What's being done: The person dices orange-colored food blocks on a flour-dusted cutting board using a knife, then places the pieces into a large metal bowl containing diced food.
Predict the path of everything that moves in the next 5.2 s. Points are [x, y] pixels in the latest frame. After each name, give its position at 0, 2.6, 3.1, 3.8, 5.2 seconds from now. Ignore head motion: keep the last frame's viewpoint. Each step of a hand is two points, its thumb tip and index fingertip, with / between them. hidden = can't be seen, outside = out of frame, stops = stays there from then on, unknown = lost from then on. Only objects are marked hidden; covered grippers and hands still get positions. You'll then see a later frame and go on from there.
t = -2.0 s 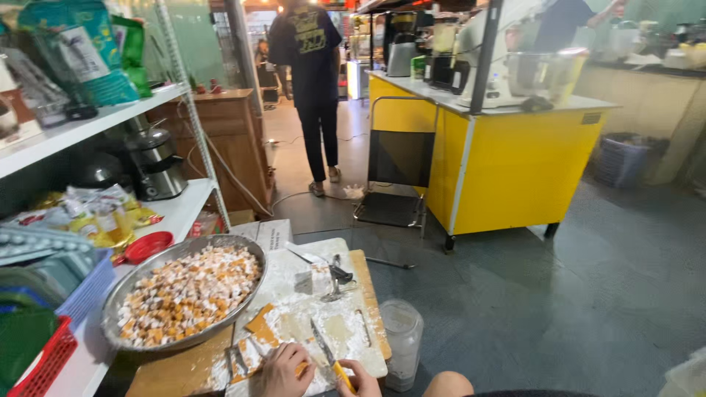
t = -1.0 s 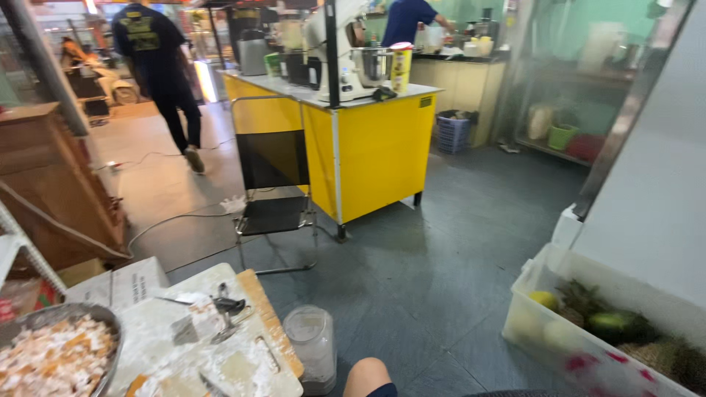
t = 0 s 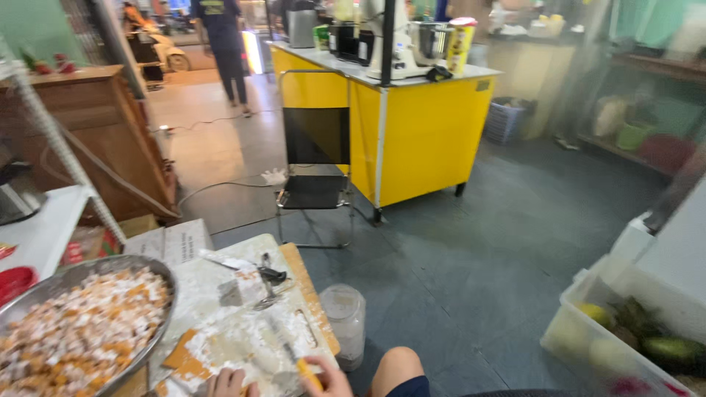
yellow-handled knife: [293, 355] [627, 139] [520, 176] [295, 394] outside
left hand: [253, 381]/[246, 377] [262, 379]/[250, 378] [260, 382]/[251, 383] [261, 383]/[252, 384] [255, 391]/[249, 394]
right hand: [303, 377]/[302, 360] [624, 147]/[616, 145] [519, 185]/[527, 177] outside outside

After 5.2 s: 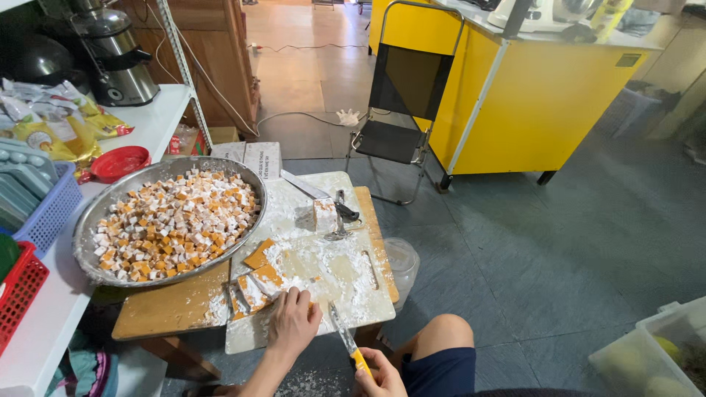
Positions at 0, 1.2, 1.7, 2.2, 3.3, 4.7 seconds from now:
yellow-handled knife: [346, 336] [309, 319] [287, 270] [371, 278] [367, 287] [365, 289]
flour-dusted orange slab: [260, 286] [260, 286] [260, 286] [264, 292] [263, 276] [312, 299]
handful of diced orange pieces: [302, 291] [294, 286] [169, 236] hidden hidden hidden
left hand: [314, 309]/[308, 309] [303, 282]/[296, 283] [192, 231]/[183, 228] [285, 307]/[276, 285] [283, 293]/[266, 266] [324, 321]/[319, 284]
right hand: [356, 372]/[355, 358] [311, 345]/[312, 331] [296, 300]/[293, 282] [372, 312]/[373, 296] [367, 315]/[368, 303] [364, 319]/[367, 304]

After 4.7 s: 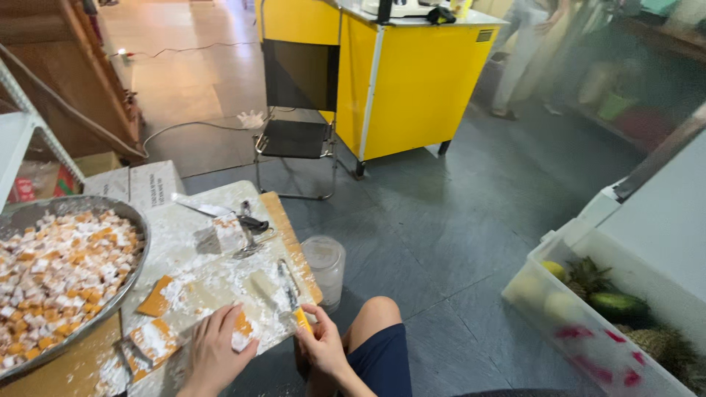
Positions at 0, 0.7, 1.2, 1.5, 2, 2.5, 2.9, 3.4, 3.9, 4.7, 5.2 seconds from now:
yellow-handled knife: [292, 300] [291, 300] [292, 301] [291, 304] [289, 307] [285, 309] [282, 313] [286, 307] [293, 302] [280, 308] [282, 309]
left hand: [255, 346]/[242, 309] [259, 340]/[243, 307] [249, 309]/[249, 316] [250, 298]/[253, 300] [237, 288]/[242, 284] [201, 292]/[203, 289] [47, 263]/[59, 262] [59, 273]/[71, 274] [62, 277]/[74, 269] unknown
right hand: [297, 331]/[299, 314] [295, 334]/[298, 315] [299, 334]/[300, 315] [298, 338]/[298, 318] [296, 339]/[296, 320] [295, 341]/[293, 322] [294, 345]/[292, 325] [296, 342]/[297, 319] [299, 335]/[304, 316] [288, 341]/[287, 323] [289, 342]/[291, 324]

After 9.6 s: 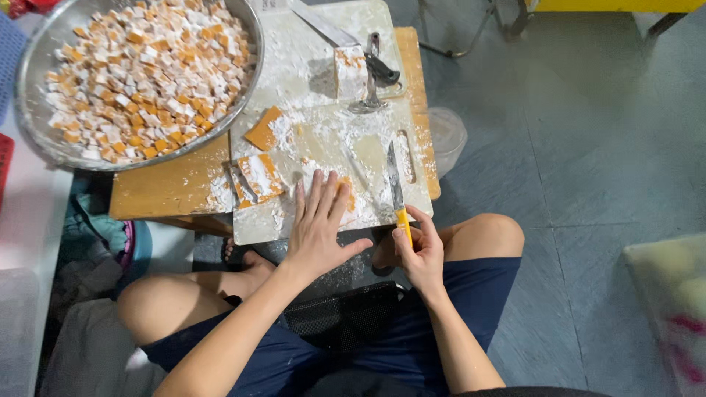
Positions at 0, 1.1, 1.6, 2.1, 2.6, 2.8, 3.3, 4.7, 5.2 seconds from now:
yellow-handled knife: [397, 195] [396, 260] [382, 254] [356, 250] [365, 231] [365, 237] [369, 241] [341, 222] [390, 245]
left hand: [375, 251]/[346, 191] [335, 237]/[318, 194] [328, 235]/[312, 197] [326, 239]/[309, 198] [325, 238]/[309, 198] [326, 238]/[309, 198] [328, 240]/[313, 199] [334, 245]/[315, 196] [349, 250]/[347, 207]
right hand: [397, 234]/[406, 210] [397, 285]/[400, 257] [391, 297]/[387, 262] [374, 303]/[367, 268] [383, 275]/[372, 244] [384, 280]/[372, 251] [392, 285]/[379, 256] [363, 272]/[352, 242] [401, 280]/[397, 253]

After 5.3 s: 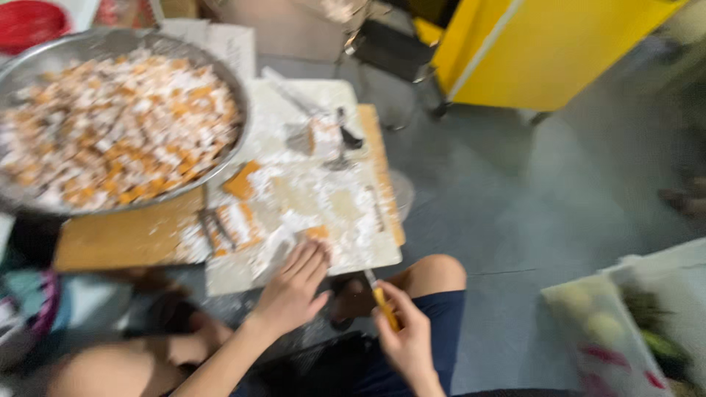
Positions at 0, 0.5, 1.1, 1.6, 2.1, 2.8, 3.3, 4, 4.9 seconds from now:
yellow-handled knife: [375, 289] [341, 259] [337, 257] [337, 258] [338, 262] [348, 259] [331, 259] stops
left hand: [329, 300]/[331, 258] [324, 287]/[325, 243] [324, 273]/[326, 245] [327, 271]/[327, 244] [328, 268]/[328, 240] [321, 279]/[325, 248] [318, 273]/[322, 250] [317, 274]/[322, 247] [312, 272]/[318, 254]
right hand: [378, 316]/[377, 292] [350, 294]/[350, 266] [350, 294]/[345, 267] [351, 293]/[345, 267] [353, 301]/[345, 273] [359, 297]/[354, 270] [347, 303]/[341, 271] [344, 304]/[340, 275] [342, 309]/[335, 273]

